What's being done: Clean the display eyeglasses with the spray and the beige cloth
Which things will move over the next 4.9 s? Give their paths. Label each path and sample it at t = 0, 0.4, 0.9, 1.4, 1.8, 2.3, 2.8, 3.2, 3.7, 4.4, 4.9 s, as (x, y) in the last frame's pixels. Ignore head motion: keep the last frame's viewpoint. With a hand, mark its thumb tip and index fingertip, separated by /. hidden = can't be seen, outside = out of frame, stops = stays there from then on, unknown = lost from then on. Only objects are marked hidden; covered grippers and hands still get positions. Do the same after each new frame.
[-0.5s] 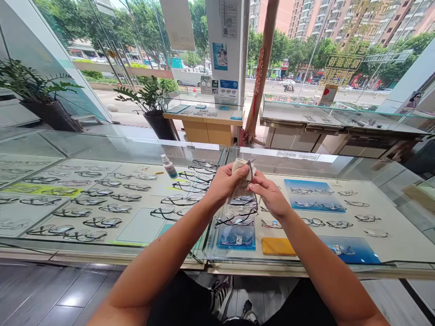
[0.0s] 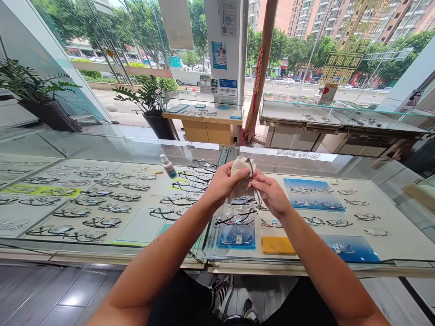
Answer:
thin metal-framed eyeglasses: (250, 176) (252, 175) (252, 176) (248, 177) (246, 177) (248, 175) (250, 176) (246, 176) (250, 166) (259, 159) (265, 84)
beige cleaning cloth: (240, 174) (242, 172) (244, 171) (242, 172) (239, 178) (241, 178) (243, 175) (240, 180) (233, 169) (221, 163) (205, 106)
left hand: (253, 170)/(250, 172) (255, 177)/(251, 169) (257, 178)/(251, 171) (253, 169)/(247, 175) (246, 162)/(245, 173) (247, 163)/(247, 172) (255, 171)/(248, 175) (241, 159)/(244, 176) (255, 184)/(245, 150) (248, 167)/(229, 138) (255, 102)/(208, 43)
right hand: (251, 181)/(249, 188) (253, 178)/(252, 186) (251, 181)/(250, 188) (248, 184)/(244, 191) (248, 182)/(246, 187) (252, 180)/(250, 187) (250, 182)/(247, 191) (250, 181)/(248, 190) (266, 174)/(266, 184) (304, 145)/(296, 166) (305, 123)/(351, 56)

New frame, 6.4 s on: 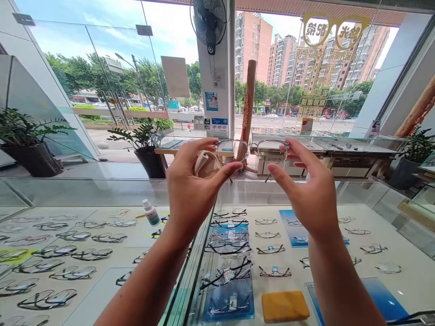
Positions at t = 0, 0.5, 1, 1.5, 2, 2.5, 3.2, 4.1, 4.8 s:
right hand: (269, 165)/(284, 137) (270, 166)/(282, 139) (270, 166)/(281, 139) (270, 167)/(280, 140) (271, 166)/(282, 141) (269, 167)/(279, 143) (270, 167)/(276, 145) stops

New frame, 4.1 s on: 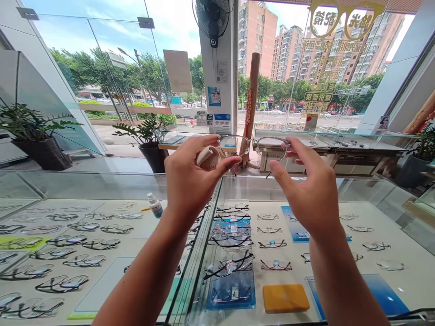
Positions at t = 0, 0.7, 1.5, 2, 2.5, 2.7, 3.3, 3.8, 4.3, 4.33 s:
thin metal-framed eyeglasses: (252, 146) (252, 146) (250, 142) (250, 141) (247, 141) (247, 141) (250, 141) (252, 144) (250, 157) (250, 157)
beige cleaning cloth: (208, 158) (206, 155) (213, 162) (215, 163) (212, 161) (211, 162) (214, 162) (218, 162) (229, 169) (229, 169)
left hand: (242, 158)/(222, 142) (239, 158)/(223, 144) (239, 155)/(213, 128) (242, 157)/(214, 127) (239, 154)/(211, 128) (237, 155)/(206, 128) (241, 158)/(214, 130) (247, 162)/(223, 134) (255, 174)/(241, 143) (255, 175)/(241, 143)
right hand: (273, 162)/(281, 137) (271, 162)/(279, 138) (273, 156)/(283, 125) (268, 158)/(281, 127) (269, 157)/(281, 125) (293, 147)/(285, 127) (294, 143)/(276, 135) (295, 145)/(282, 136) (264, 164)/(261, 167) (264, 164)/(262, 168)

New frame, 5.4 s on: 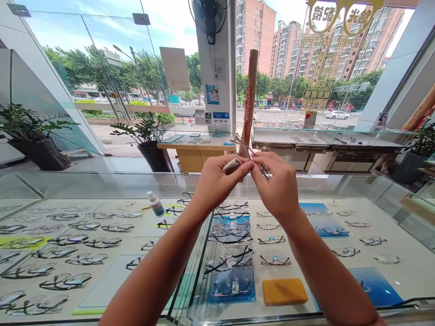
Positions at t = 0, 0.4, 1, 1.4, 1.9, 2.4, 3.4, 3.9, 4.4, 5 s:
thin metal-framed eyeglasses: (250, 156) (243, 161) (242, 190) (233, 181) (236, 183) hidden hidden hidden hidden hidden
beige cleaning cloth: (231, 166) (228, 166) (208, 193) (206, 195) (204, 193) (87, 254) hidden hidden (211, 173) (220, 167)
black-framed eyeglasses: (134, 264) (134, 264) (134, 264) (134, 264) (134, 264) (134, 264) (171, 257) (171, 250) (229, 184) (247, 164)
left hand: (258, 166)/(252, 171) (249, 165)/(245, 167) (233, 190)/(234, 191) (231, 194)/(230, 193) (233, 190)/(231, 188) (176, 239)/(171, 243) (158, 259)/(157, 269) (157, 254)/(155, 261) (238, 184)/(222, 188) (250, 166)/(239, 175)
right hand: (254, 162)/(245, 164) (245, 173)/(239, 163) (263, 174)/(274, 184) (261, 178)/(271, 188) (261, 177)/(285, 187) (293, 172)/(331, 201) (272, 190)/(310, 214) (268, 186)/(305, 210) (260, 181)/(274, 196) (252, 171)/(254, 178)

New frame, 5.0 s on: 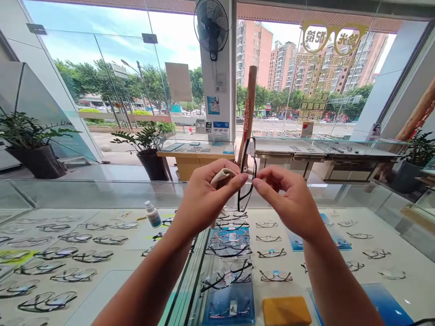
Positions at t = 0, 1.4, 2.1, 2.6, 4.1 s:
beige cleaning cloth: (222, 177) (219, 175) (218, 174) (219, 174) (222, 195)
black-framed eyeglasses: (247, 174) (247, 164) (239, 160) (241, 159) (251, 171)
left hand: (251, 176)/(240, 185) (247, 170)/(244, 170) (244, 164)/(241, 163) (244, 164)/(241, 163) (249, 173)/(246, 178)
right hand: (252, 181)/(255, 188) (263, 176)/(260, 175) (248, 191)/(238, 166) (243, 194)/(243, 162) (241, 183)/(236, 178)

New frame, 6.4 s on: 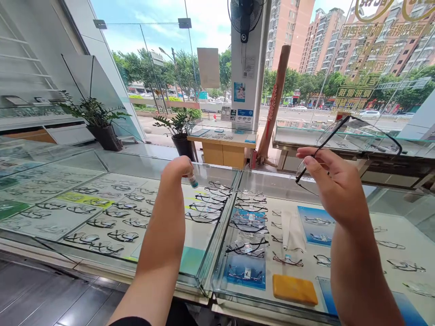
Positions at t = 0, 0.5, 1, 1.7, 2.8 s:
black-framed eyeglasses: (325, 150) (299, 155) (274, 166) (281, 163) (287, 157)
small spray bottle: (192, 177) (242, 148) (247, 148) (255, 159) (256, 161)
left hand: (198, 173)/(194, 166) (240, 133)/(234, 126) (245, 131)/(242, 127) (257, 138)/(261, 148) (262, 146)/(257, 164)
right hand: (305, 157)/(296, 153) (287, 161)/(277, 158) (263, 172)/(254, 172) (274, 161)/(264, 168) (284, 152)/(271, 159)

